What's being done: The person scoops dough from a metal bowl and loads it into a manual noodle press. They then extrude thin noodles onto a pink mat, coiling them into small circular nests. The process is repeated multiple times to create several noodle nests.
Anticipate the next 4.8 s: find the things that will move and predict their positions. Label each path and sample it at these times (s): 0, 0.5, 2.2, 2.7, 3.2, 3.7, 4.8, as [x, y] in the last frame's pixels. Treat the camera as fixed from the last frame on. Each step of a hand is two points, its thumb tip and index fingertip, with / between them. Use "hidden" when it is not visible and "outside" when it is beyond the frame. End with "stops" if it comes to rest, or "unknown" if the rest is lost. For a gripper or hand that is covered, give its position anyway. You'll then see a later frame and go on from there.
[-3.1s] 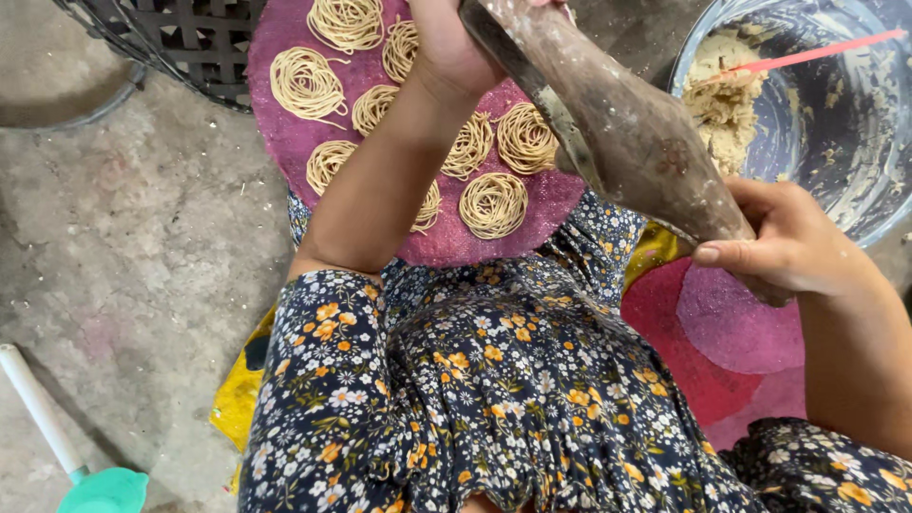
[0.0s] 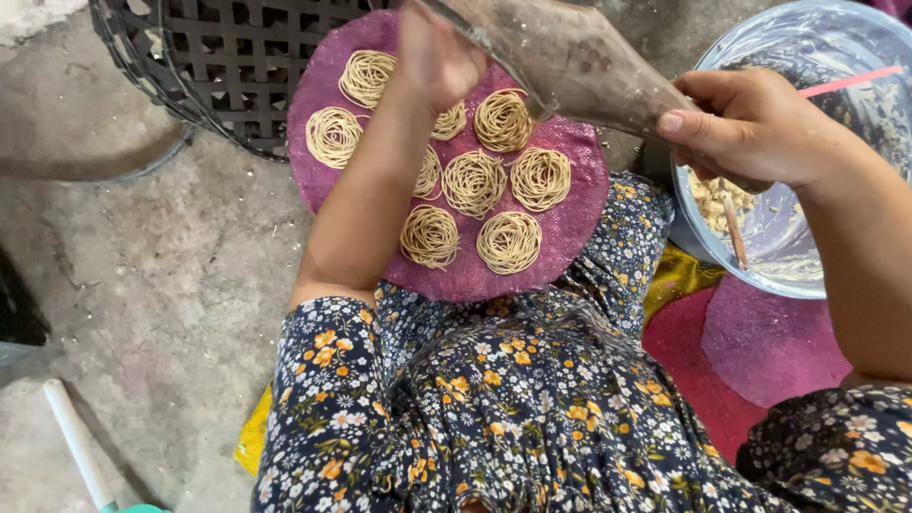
wooden noodle press barrel half: [524, 88] [564, 67] [392, 98] [381, 143] [178, 198] [62, 201] [221, 167]
wooden noodle press plunger half: [584, 64] [623, 52] hidden hidden [286, 94] [195, 9] [322, 114]
wooden dough spatula: [734, 231] [734, 231] [734, 231] [734, 231] [734, 231] [840, 224] [786, 223]
left hand: outside [537, 54]/[534, 69] [370, 130]/[358, 114] [437, 117]/[452, 53] [107, 203]/[123, 128] [2, 207]/[26, 161] [244, 173]/[198, 89]
right hand: [663, 122]/[659, 127] [682, 96]/[677, 106] unknown

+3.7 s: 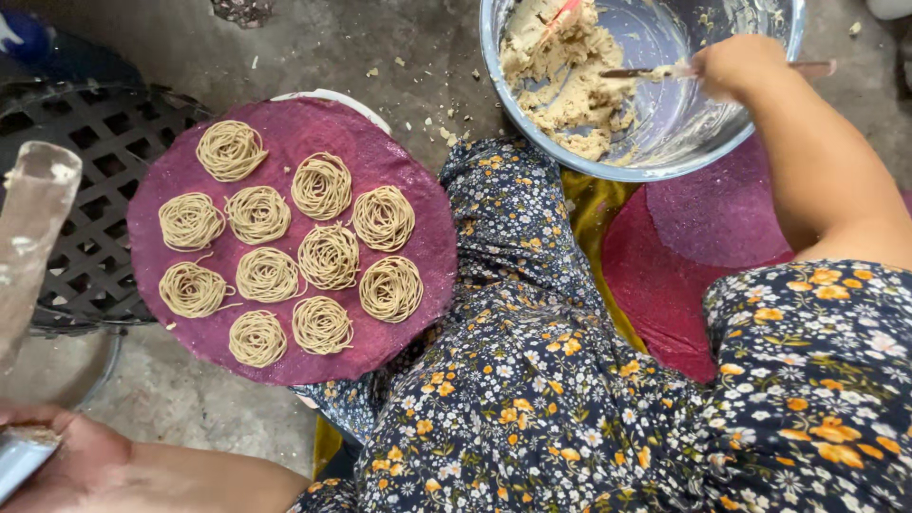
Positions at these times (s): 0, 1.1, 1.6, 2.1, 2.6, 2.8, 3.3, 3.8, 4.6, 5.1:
wooden noodle press barrel half: [21, 456] [54, 404] [68, 391] [85, 370] [109, 349] [104, 355] [56, 297] outside outside outside
wooden noodle press plunger half: [31, 235] [134, 292] [183, 290] [216, 276] [237, 258] [249, 257] [345, 189] [480, 93] [501, 100] [484, 87]
wooden dough spatula: [698, 70] [650, 97] [696, 93] [677, 131] [602, 123] [584, 117] [638, 94] outside hidden outside
left hand: outside [75, 397]/outside [40, 427]/[11, 361] [39, 402]/[30, 334] [61, 372]/[57, 311] [68, 375]/[45, 329] [211, 258]/[171, 255] outside outside outside
right hand: [710, 81]/[690, 73] [638, 115]/[639, 104] [676, 108]/[672, 106] [636, 146]/[641, 139] [590, 128]/[607, 131] [568, 123]/[585, 129] [621, 108]/[635, 127] outside outside outside

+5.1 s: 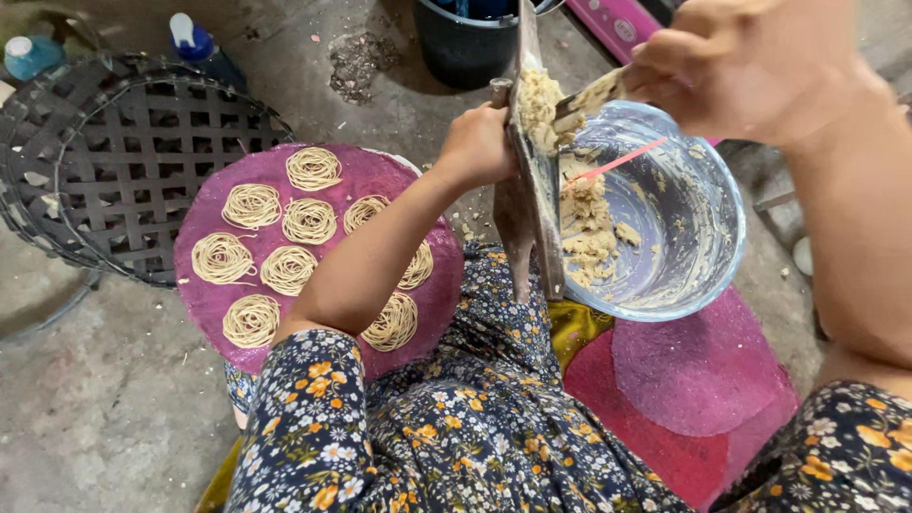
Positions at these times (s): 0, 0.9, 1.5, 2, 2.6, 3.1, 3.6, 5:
wooden noodle press barrel half: [536, 143] [537, 149] [496, 137] [531, 152] [550, 122] [537, 115] [581, 128] [382, 185]
wooden noodle press plunger half: [510, 214] [514, 229] [531, 254] [512, 231] [537, 197] [520, 192] [549, 206] [478, 239]
wooden dough spatula: [606, 93] [718, 80] [713, 106] [744, 77] [532, 53] [595, 84] [622, 95] hidden
left hand: [529, 147]/[513, 128] [527, 154]/[516, 139] [501, 132]/[498, 129] [522, 155]/[513, 141] [526, 119]/[513, 108] [515, 103]/[503, 85] [553, 121]/[550, 111] [294, 263]/[218, 91]
right hand: [652, 88]/[661, 67] [591, 126]/[593, 126] [676, 126]/[688, 98] [601, 137]/[629, 125] [576, 93]/[582, 87] [595, 102]/[608, 96] [620, 116]/[629, 114] [545, 229]/[445, 228]

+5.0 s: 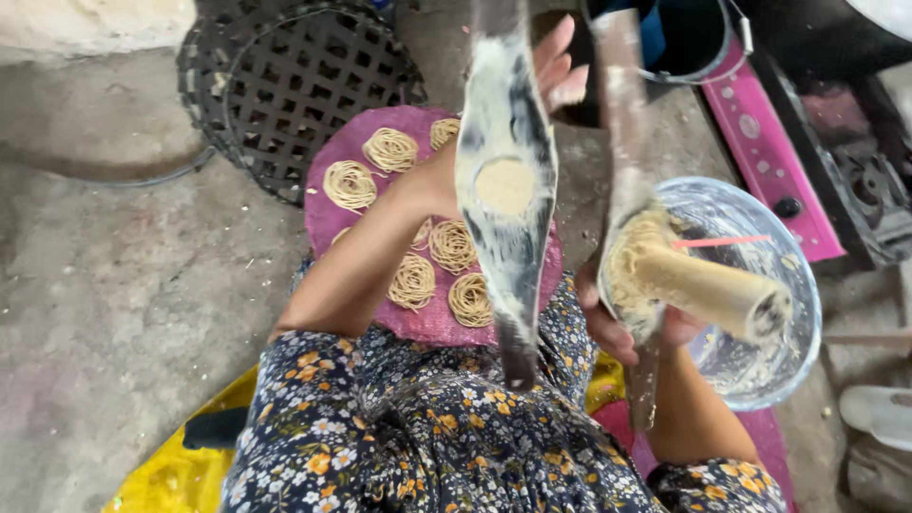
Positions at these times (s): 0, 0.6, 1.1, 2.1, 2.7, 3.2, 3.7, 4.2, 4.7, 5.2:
wooden noodle press barrel half: [504, 185] [445, 168] [438, 139] [586, 189] stops
wooden noodle press plunger half: [641, 264] [446, 135] [433, 122] [605, 187] stops
purple mat tray with noodle nests: [420, 228] [420, 228] [420, 228] [450, 212] [450, 216] [451, 213] [456, 224] [460, 225] [461, 217] [303, 172]
left hand: [523, 220]/[549, 59] [390, 195]/[382, 126] [366, 153]/[351, 108] [358, 188]/[363, 212] [362, 178]/[374, 187] [391, 150]/[386, 170] [303, 168]/[301, 164] [302, 215]/[336, 206] [326, 226]/[345, 210] [123, 287]/[138, 261]
right hand: [712, 278]/[603, 244] [429, 236]/[452, 134] [468, 253]/[413, 158] [582, 240]/[563, 231] [583, 247]/[572, 220] [583, 240]/[565, 230] [580, 237]/[561, 234] [576, 216]/[557, 215] [563, 220]/[547, 219] [531, 240]/[556, 220]

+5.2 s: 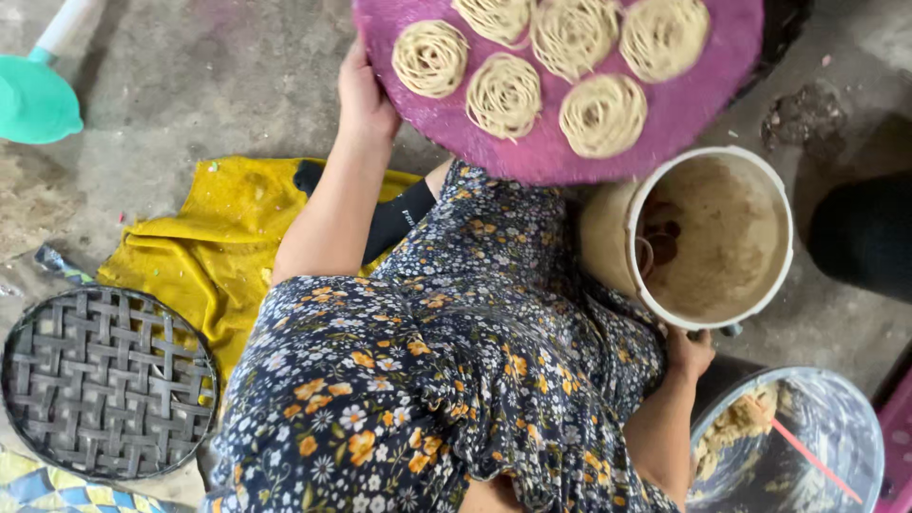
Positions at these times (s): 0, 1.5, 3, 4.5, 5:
purple mat tray with noodle nests: [556, 57] outside stops
cream plastic bucket: [698, 239] [687, 213] [711, 299] [711, 299] hidden
black woven round tray: [605, 56] [605, 56] [657, 207] [707, 310] [707, 310]
red round mesh mat: hidden hidden outside outside [694, 276]
left hand: [364, 25]/[393, 13] outside [570, 64]/[569, 75] [618, 153]/[632, 127] [609, 186]/[619, 173]
right hand: [667, 305]/[699, 310] [662, 270]/[689, 259] [549, 489]/[558, 497] [742, 445]/[776, 449] [586, 301]/[595, 265]

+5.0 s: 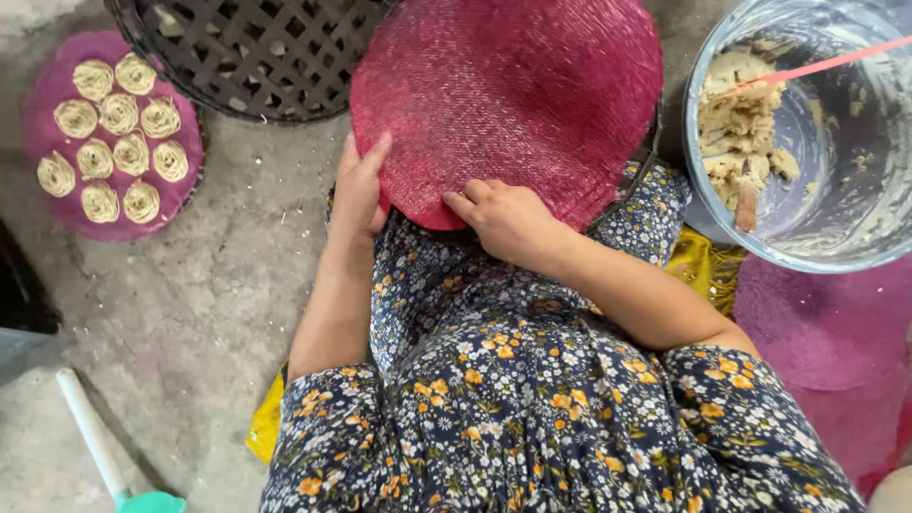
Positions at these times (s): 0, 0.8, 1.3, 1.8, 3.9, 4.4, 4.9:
wooden noodle press barrel half: hidden hidden hidden [715, 9] [559, 117] [537, 124] [548, 157]
wooden noodle press plunger half: hidden hidden hidden outside [633, 65] [619, 87] [632, 132]
black woven round tray: [653, 143] [637, 107] [644, 96] [633, 167] [633, 167] hidden hidden
red round mesh mat: [506, 100] [493, 97] [497, 101] [501, 103] [441, 170] stops
left hand: [379, 135]/[383, 113] [384, 125]/[319, 81] [374, 119]/[330, 78] [366, 106]/[332, 66] unknown
right hand: [474, 221]/[444, 193] [542, 94]/[538, 84] [563, 77]/[559, 63] [706, 95]/[706, 43] [682, 139]/[636, 124] [701, 174]/[659, 151] [740, 230]/[701, 191]

